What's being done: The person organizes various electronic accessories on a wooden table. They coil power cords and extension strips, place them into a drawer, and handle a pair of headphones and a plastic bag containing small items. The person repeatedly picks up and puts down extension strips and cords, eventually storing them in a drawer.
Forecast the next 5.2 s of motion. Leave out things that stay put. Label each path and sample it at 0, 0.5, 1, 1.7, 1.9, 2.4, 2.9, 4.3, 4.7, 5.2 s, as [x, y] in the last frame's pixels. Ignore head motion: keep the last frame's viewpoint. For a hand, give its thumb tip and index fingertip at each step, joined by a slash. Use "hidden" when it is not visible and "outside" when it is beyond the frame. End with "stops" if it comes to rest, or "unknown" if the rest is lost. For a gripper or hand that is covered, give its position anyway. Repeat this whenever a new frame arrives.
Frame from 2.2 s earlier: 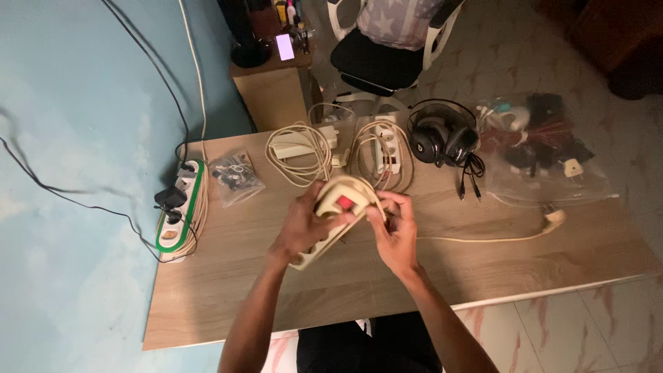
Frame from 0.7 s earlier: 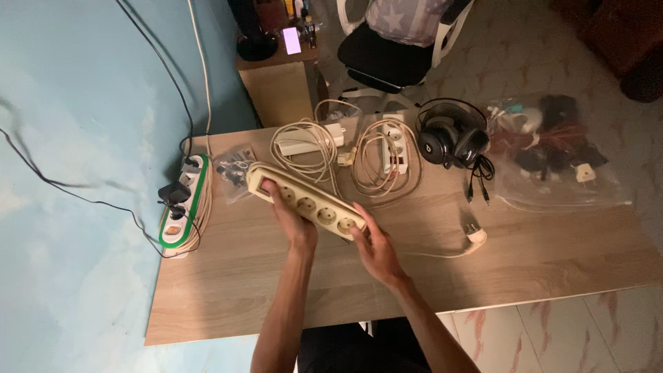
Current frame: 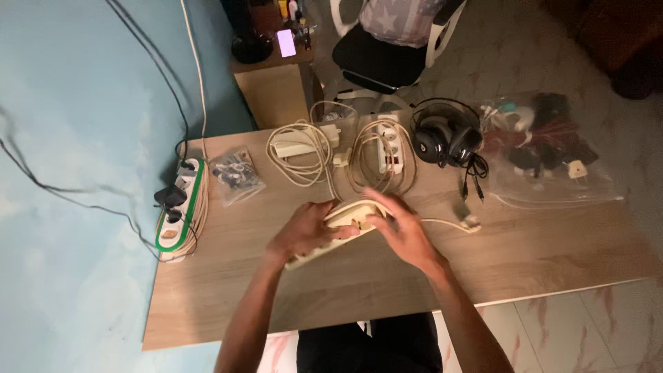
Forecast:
cream power strip with red switch and cord: [334, 230] [318, 211] [314, 204] [315, 205] [318, 203] [328, 205] [338, 208] [341, 209] [349, 209] [354, 213]
left hand: [360, 234]/[343, 223] [318, 187]/[324, 186] [295, 172]/[313, 172] [300, 174]/[315, 172] [300, 170]/[318, 170] [310, 173]/[324, 170] [320, 178]/[333, 174] [357, 215]/[349, 192] [359, 216]/[355, 194] [353, 212]/[341, 191]
right hand: [369, 218]/[364, 192] [374, 219]/[367, 205] [369, 236]/[363, 229] [380, 259]/[371, 242] [371, 257]/[362, 240] [370, 235]/[375, 214] [363, 229]/[364, 215] [364, 231]/[363, 218] [361, 223]/[369, 194] [362, 223]/[360, 204]

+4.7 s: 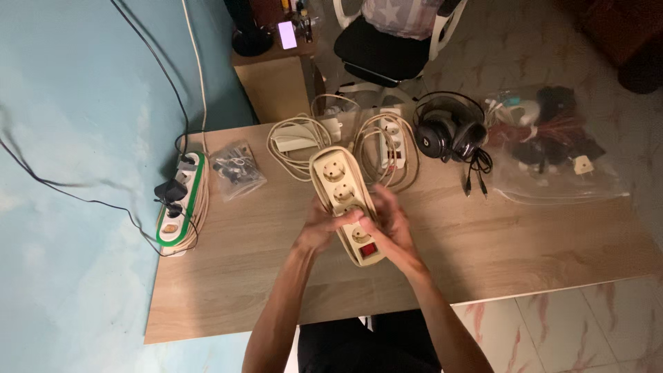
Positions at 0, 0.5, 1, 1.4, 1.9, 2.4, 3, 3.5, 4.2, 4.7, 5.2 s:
cream power strip with red switch and cord: [349, 206] [354, 210] [354, 216] [374, 219] [430, 205] [460, 225] [402, 219] [333, 213] stops
large clear plastic bag of cables with lettering: [547, 141] [547, 141] [547, 141] [547, 141] [547, 141] [547, 141] [547, 141] [520, 181] [509, 217] [508, 233] [504, 225]
left hand: [359, 214]/[356, 191] [353, 210]/[341, 188] [363, 217]/[358, 198] [335, 171]/[355, 180] [379, 166]/[394, 174] [415, 227]/[408, 208] [361, 215]/[358, 197] [298, 198]/[291, 182] [421, 238]/[427, 230] [430, 216]/[428, 215] [435, 216]/[418, 207]
right hand: [361, 221]/[370, 191] [362, 221]/[360, 201] [360, 230]/[358, 216] [372, 230]/[372, 221] [462, 249]/[449, 244] [514, 234]/[495, 240] [511, 195]/[513, 185] [484, 226]/[488, 211] [505, 293]/[512, 274] [520, 271]/[521, 272] [522, 255]/[530, 266]

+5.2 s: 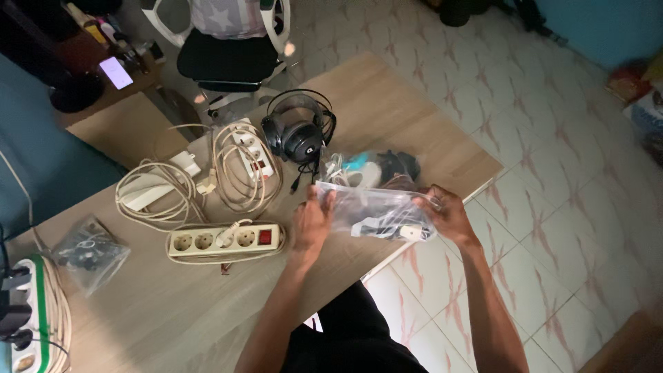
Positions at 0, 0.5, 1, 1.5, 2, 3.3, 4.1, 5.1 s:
large clear plastic bag of cables with lettering: [373, 195] [372, 194] [385, 197] [380, 205] [383, 197] [366, 206] [376, 214] [488, 280]
wooden desk drawer: hidden hidden hidden hidden hidden [424, 252] [431, 272] [444, 277]
left hand: [332, 195]/[317, 191] [372, 233]/[385, 204] [371, 210]/[375, 187] [372, 204]/[361, 194] [345, 210]/[350, 174] [340, 195]/[338, 193] [344, 194]/[346, 188] [452, 252]/[451, 255]
right hand: [415, 201]/[425, 207] [409, 196]/[423, 202] [421, 243]/[428, 177] [393, 230]/[425, 174] [427, 172]/[437, 166] [403, 252]/[419, 238] [448, 312]/[460, 298] [489, 293]/[506, 277]

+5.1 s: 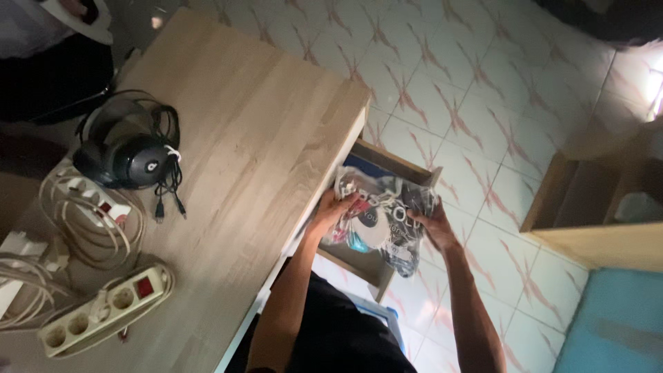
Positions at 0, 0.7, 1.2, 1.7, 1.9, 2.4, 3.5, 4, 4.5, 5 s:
large clear plastic bag of cables with lettering: [379, 220] [365, 182] [360, 176] [359, 177] [346, 189] stops
black headphones with bundled cable: [126, 145] [126, 145] [126, 145] [126, 145] [126, 145] [121, 148] [281, 160] [374, 188] [333, 222] [328, 214]
left hand: [357, 195]/[360, 197] [343, 197]/[324, 191] [362, 197]/[339, 191] [358, 216]/[346, 205] [360, 212]/[357, 194] [185, 182]/[121, 143] [307, 230]/[287, 168] [310, 218]/[324, 208] [293, 207]/[304, 200] [299, 204]/[307, 198]
right hand: [409, 215]/[421, 192] [383, 174]/[397, 179] [374, 173]/[380, 170] [372, 185]/[381, 179] [382, 171]/[393, 160] [248, 222]/[239, 188] [303, 184]/[311, 166] [381, 200]/[387, 191] [333, 215]/[351, 204] [319, 209]/[353, 203]

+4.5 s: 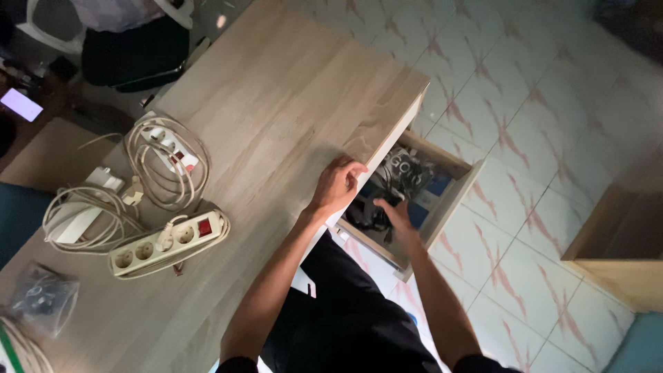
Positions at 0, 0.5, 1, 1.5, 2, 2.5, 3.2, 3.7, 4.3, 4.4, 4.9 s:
left hand: [351, 177]/[363, 171] [356, 176]/[365, 170] [357, 178]/[366, 174] [385, 216]/[392, 208] [361, 219]/[358, 217] [360, 217]/[359, 196] [361, 231]/[359, 202] [362, 229]/[357, 216] [368, 216]/[377, 201] [365, 214]/[372, 201] [208, 239]/[170, 200]
right hand: [378, 199]/[394, 193] [362, 194]/[393, 196] [376, 206]/[385, 201] [395, 216]/[404, 211] [372, 230]/[372, 219] [369, 222]/[367, 213] [375, 219]/[374, 213] [376, 217]/[374, 211] [379, 198]/[381, 191] [380, 195]/[384, 188] [229, 227]/[211, 200]

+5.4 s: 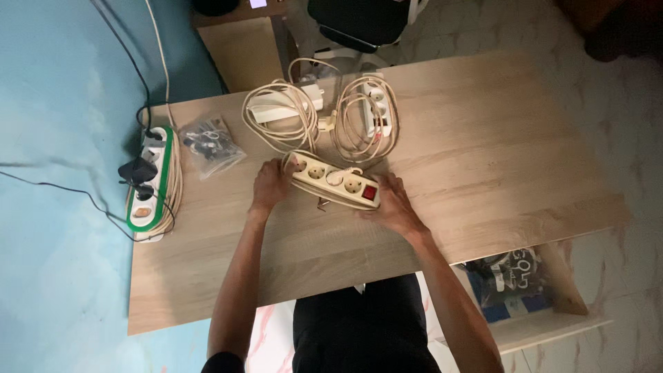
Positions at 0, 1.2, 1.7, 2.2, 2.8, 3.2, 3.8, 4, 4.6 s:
cream power strip with red switch and cord: [331, 180] [531, 301] [506, 303] [508, 302] [534, 314] stops
small clear plastic bag of dark items: [211, 146] [211, 146] [211, 146] [211, 146] [211, 146] [211, 146] [211, 146] [227, 148] [341, 178]
left hand: [295, 161]/[287, 167] [498, 316]/[493, 293] [489, 317]/[480, 306] [480, 304]/[480, 298] [525, 242]/[530, 235] [329, 171]/[314, 143] [240, 166]/[234, 152] [231, 158]/[229, 153] [331, 161]/[332, 152]
right hand: [356, 219]/[373, 177] [569, 301]/[568, 279] [528, 296]/[535, 282] [528, 291]/[538, 288] [532, 222]/[529, 220] [380, 152]/[397, 125] [389, 149]/[395, 122] [367, 146]/[384, 115] [355, 168]/[350, 164]

